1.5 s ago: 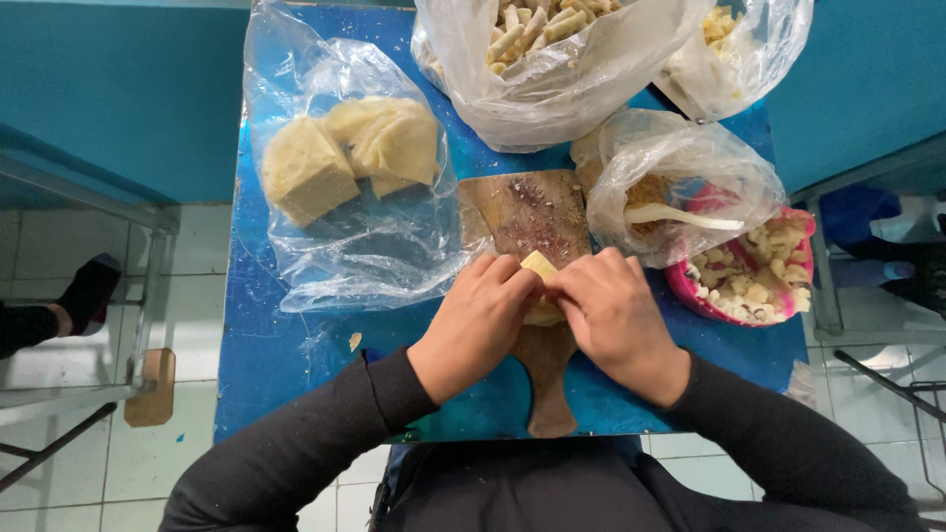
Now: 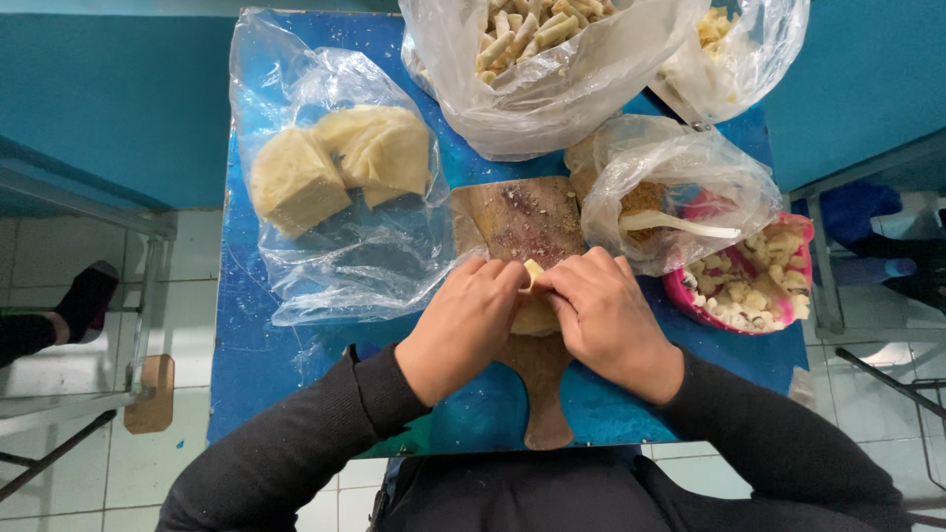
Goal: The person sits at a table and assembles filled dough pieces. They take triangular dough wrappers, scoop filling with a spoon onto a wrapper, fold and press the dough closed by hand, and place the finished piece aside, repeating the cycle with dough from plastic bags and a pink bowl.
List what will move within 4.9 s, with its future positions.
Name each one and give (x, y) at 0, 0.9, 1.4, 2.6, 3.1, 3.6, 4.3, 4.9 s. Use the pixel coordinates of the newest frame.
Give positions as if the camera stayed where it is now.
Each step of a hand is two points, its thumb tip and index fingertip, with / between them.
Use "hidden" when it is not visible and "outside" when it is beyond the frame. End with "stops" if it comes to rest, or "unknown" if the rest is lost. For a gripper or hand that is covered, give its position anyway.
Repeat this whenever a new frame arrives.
left hand: (512, 304)/(516, 296) (515, 297)/(517, 267) (527, 278)/(530, 265) (515, 307)/(506, 298) (516, 305)/(508, 297) (518, 302)/(509, 297) (516, 305)/(494, 289) (517, 307)/(494, 290)
right hand: (549, 298)/(541, 290) (554, 276)/(536, 243) (568, 290)/(564, 274) (779, 250)/(772, 253) (807, 316)/(759, 310) (810, 319)/(762, 310) (789, 346)/(746, 327) (619, 321)/(557, 278)

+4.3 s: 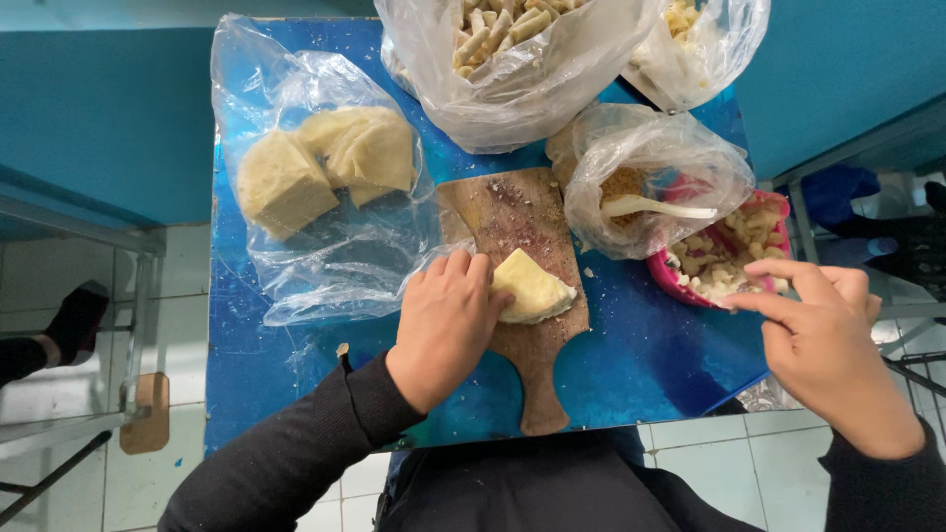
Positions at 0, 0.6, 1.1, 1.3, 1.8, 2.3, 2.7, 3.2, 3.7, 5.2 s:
white plastic spoon: (658, 208) (658, 208) (658, 208) (658, 208) (658, 208) (658, 208) (658, 208) (658, 208) (646, 209) (574, 272)
right hand: (775, 323)/(733, 306) (609, 307)/(546, 268) (574, 279)/(525, 248) (579, 274)/(528, 243) (589, 302)/(528, 271) (579, 312)/(522, 284) (589, 296)/(551, 263) (665, 260)/(650, 226) (646, 230)/(648, 201) (621, 260)/(606, 257)

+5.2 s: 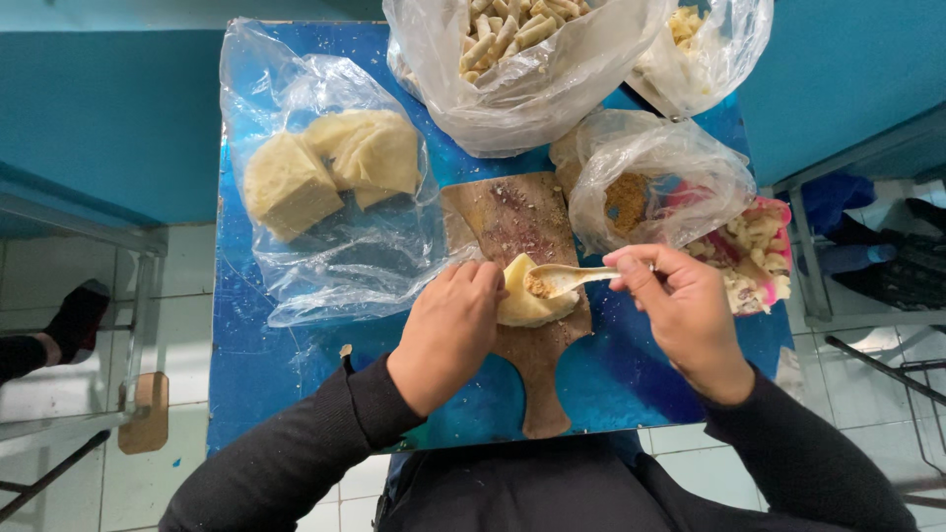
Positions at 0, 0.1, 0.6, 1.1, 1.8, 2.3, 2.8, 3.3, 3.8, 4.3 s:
white plastic spoon: (576, 276) (573, 278) (567, 281) (721, 204) (633, 215) stops
left hand: (499, 297)/(495, 292) (494, 296)/(490, 290) (490, 302)/(491, 293) (491, 304)/(490, 296) (515, 297)/(521, 275) (520, 302)/(525, 280) (514, 309)/(524, 298) (506, 318)/(522, 301) stops
right hand: (623, 264)/(608, 261) (616, 270)/(601, 265) (608, 293)/(603, 283) (771, 213)/(757, 208) (563, 303)/(569, 294) (563, 305)/(563, 297) (551, 309)/(538, 294) (550, 324)/(536, 305) (542, 311)/(541, 300) (548, 308)/(536, 291)

